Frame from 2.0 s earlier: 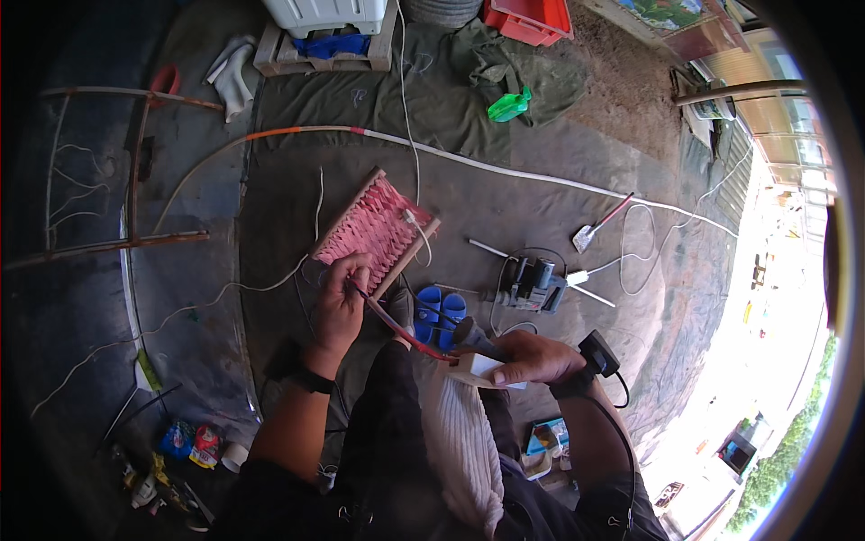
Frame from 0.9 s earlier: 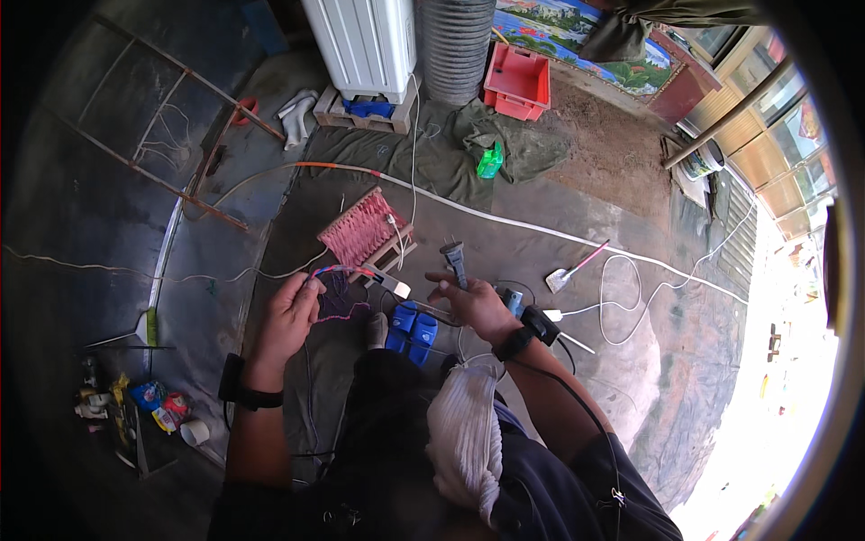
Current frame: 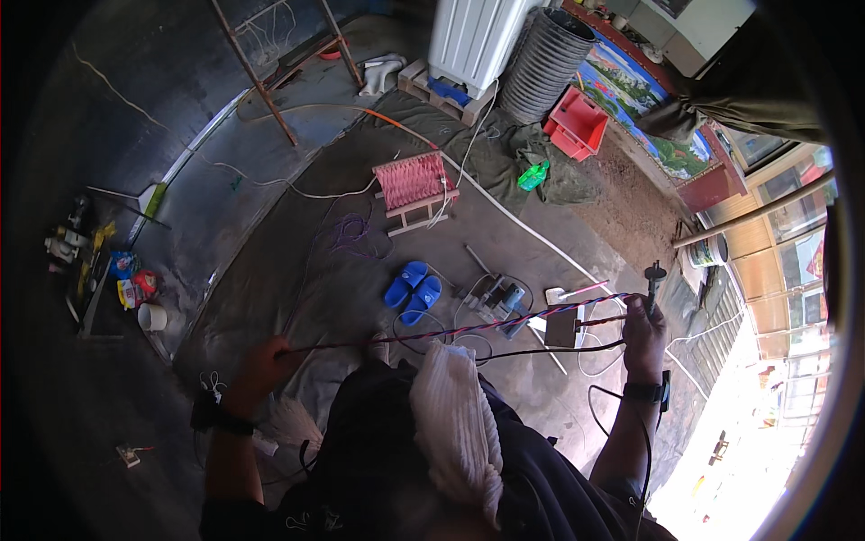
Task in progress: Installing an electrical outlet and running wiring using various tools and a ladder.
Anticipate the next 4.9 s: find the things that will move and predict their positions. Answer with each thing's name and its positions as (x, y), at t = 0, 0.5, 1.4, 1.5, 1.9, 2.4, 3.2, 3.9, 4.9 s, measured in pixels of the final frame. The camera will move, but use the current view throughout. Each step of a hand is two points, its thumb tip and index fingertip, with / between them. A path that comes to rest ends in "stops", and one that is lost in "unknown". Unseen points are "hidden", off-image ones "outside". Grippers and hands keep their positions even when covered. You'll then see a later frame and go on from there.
white socket box: (561, 326) (581, 311) (569, 351) (567, 358) (555, 390) (544, 392) (571, 426) (539, 407) (507, 384)
red and blue twisted wire: (453, 330) (489, 366) (519, 296) (512, 320) (569, 356) (496, 371) (564, 373) (556, 320) (572, 334)
black power plug with cord: (654, 277) (623, 299) (520, 361) (522, 361) (578, 319) (598, 312) (674, 343) (685, 285) (684, 294)
left hand: (298, 360)/(289, 359) (299, 445)/(293, 450) (581, 385)/(577, 366) (584, 377)/(582, 364) (573, 375)/(567, 373) (374, 399)/(367, 397) (452, 399)/(440, 393) (366, 416)/(354, 406) (298, 409)/(293, 404)
right hand: (639, 299)/(629, 301) (616, 319)/(609, 322) (518, 370)/(505, 365) (521, 372)/(505, 367) (570, 366)/(546, 361) (592, 356)/(577, 354) (656, 379)/(643, 375) (663, 307)/(648, 310) (665, 305)/(657, 311)

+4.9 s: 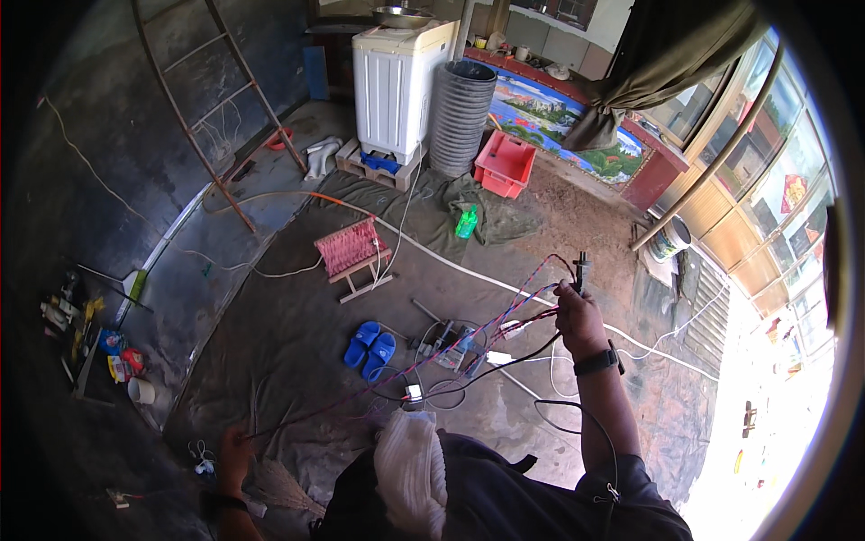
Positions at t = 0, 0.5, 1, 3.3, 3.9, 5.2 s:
white socket box: (414, 392) (407, 396) (387, 397) hidden (164, 319) (98, 327)
red and blue twisted wire: (466, 335) (449, 318) (370, 406) (192, 123) (135, 212) (134, 294)
black power plug with cord: (581, 266) (440, 319) (405, 394) hidden (130, 157) (84, 254)
left hand: (250, 438)/(247, 434) (365, 413)/(359, 408) (367, 417)/(361, 405) (301, 539)/outside (244, 479)/(251, 484) (163, 377)/(165, 377)
right hand: (562, 284)/(556, 293) (434, 345)/(429, 350) (421, 403)/(423, 398) unknown

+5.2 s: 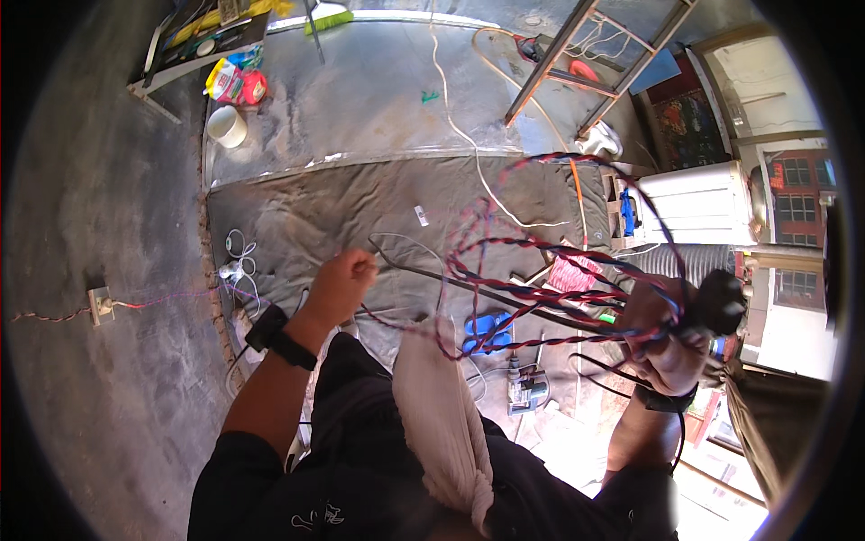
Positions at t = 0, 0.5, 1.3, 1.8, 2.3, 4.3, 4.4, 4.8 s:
white socket box: (422, 215) (562, 311) (590, 325) (603, 332) (577, 299) hidden hidden (419, 214)
red and blue twisted wire: (554, 264) (665, 282) (687, 290) (707, 292) (724, 317) (555, 371) (550, 372) (455, 317)
black power plug with cord: (718, 300) (812, 372) (811, 344) (763, 342) hidden (360, 114) (353, 100) (448, 165)
left hand: (366, 269)/(363, 264) (489, 322)/(493, 304) (538, 324)/(540, 308) (458, 307)/(453, 315) (428, 278)/(434, 299) (491, 239)/(496, 223) (496, 237)/(502, 222) (502, 267)/(510, 254)
right hand: (651, 357)/(639, 317) (775, 392)/(770, 367) (796, 352)/(793, 334) (759, 354)/(768, 297) (792, 406)/(794, 378) (579, 394)/(575, 384) (560, 387)/(556, 378) (473, 327)/(462, 315)

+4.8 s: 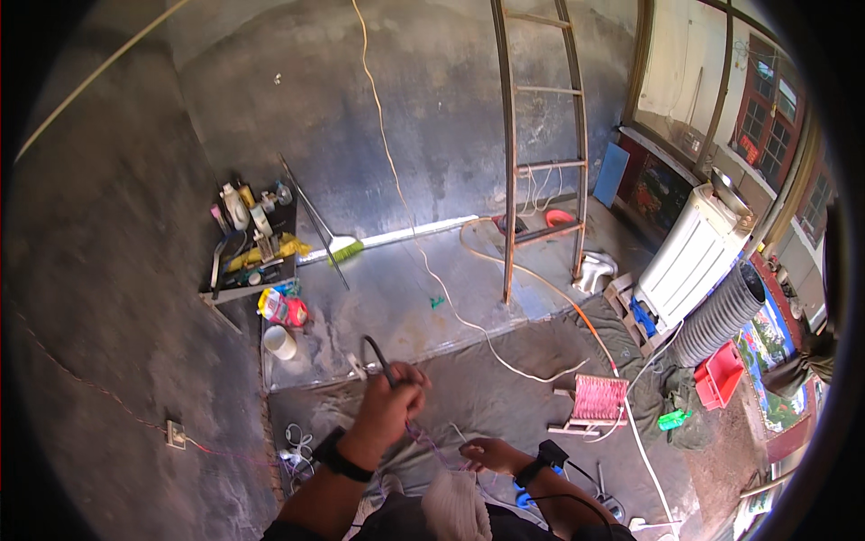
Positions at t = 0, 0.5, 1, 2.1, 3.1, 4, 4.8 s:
white socket box: (357, 365) (452, 377) (511, 379) (418, 391) (466, 396) (432, 459) (468, 409)
red and blue twisted wire: (426, 440) (451, 456) (474, 471) (418, 468) (447, 460) hidden (469, 465)
black power plug with cord: (365, 341) (444, 396) hidden hidden (445, 361) hidden (353, 380)
left hand: (416, 388)/(414, 379) (473, 472)/(482, 471) (452, 465)/(465, 463) (396, 408)/(410, 408) (402, 415)/(415, 407) (415, 407)/(430, 413) (350, 387)/(364, 383)
right hand: (464, 456)/(460, 453) (452, 421)/(445, 426) (517, 373)/(509, 380) (442, 497)/(418, 489) (485, 392)/(465, 387) (440, 446)/(424, 443) (483, 399)/(467, 398)

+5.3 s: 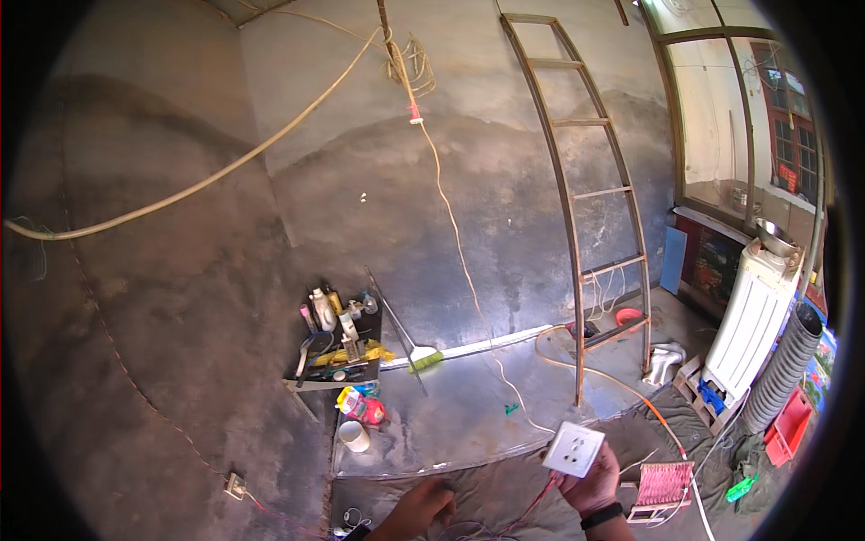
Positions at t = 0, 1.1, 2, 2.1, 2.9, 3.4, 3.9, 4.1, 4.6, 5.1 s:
white socket box: (573, 449) (538, 431) (526, 439) (525, 440) (519, 442) (508, 446) (500, 456) (454, 464) (432, 540) (465, 537)
red and blue twisted wire: (520, 518) (521, 529) (527, 522) (527, 522) (519, 527) (512, 528) outside stops
black power plug with cord: hidden (470, 479) (508, 469) (508, 469) (509, 468) (505, 466) (486, 476) (445, 476) (410, 529) (438, 525)
left hand: (449, 490)/(452, 494) (476, 492)/(472, 477) (515, 481)/(509, 464) (517, 482)/(511, 465) (515, 481)/(508, 463) (509, 480)/(503, 465) (482, 488)/(484, 485) (448, 485)/(451, 482) (384, 524)/(392, 532) (235, 495)/(238, 508)
right hand: (610, 438)/(571, 434) (596, 412)/(538, 403) (578, 446)/(530, 410) (576, 448)/(529, 412) (568, 445)/(523, 416) (552, 449)/(510, 423) (529, 457)/(516, 451) (481, 517)/(472, 511) (444, 537)/(441, 539) outside

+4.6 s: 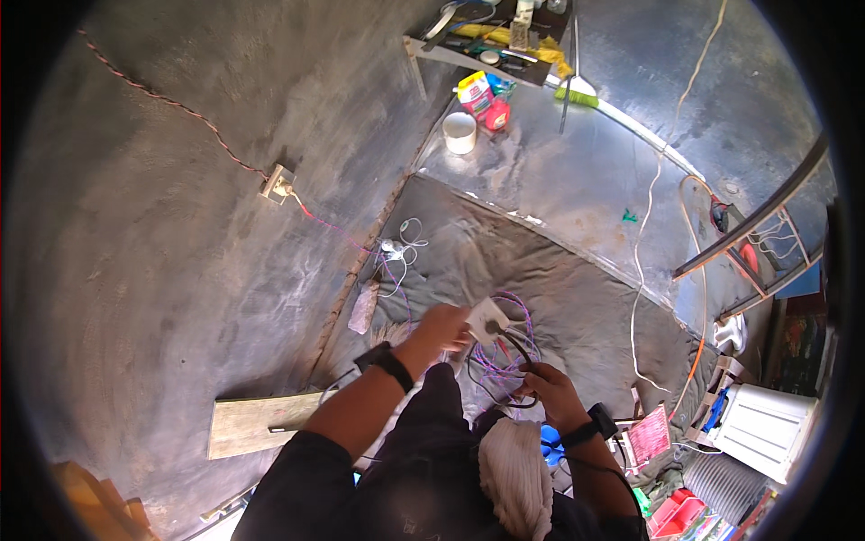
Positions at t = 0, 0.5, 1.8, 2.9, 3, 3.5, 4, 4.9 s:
white socket box: (488, 322) (512, 326) (535, 263) stops
red and blue twisted wire: (504, 349) (504, 349) (504, 349) (516, 320) (516, 316) (531, 325) (557, 406) (523, 514)
black power plug with cord: (492, 327) (509, 315) (523, 253) hidden hidden hidden hidden hidden
left hand: (469, 308)/(468, 319) (278, 193)/(278, 210) (267, 185)/(274, 201) (267, 185)/(270, 200) (267, 184)/(271, 199) (384, 273)/(381, 287) (295, 351)/(292, 329) (414, 528)/(412, 533)
right hand: (528, 378)/(520, 373) (517, 363)/(517, 360) (545, 340)/(545, 341) (539, 396)/(537, 397) (538, 396)/(536, 397) (546, 411)/(544, 410) (569, 485)/(567, 478) outside

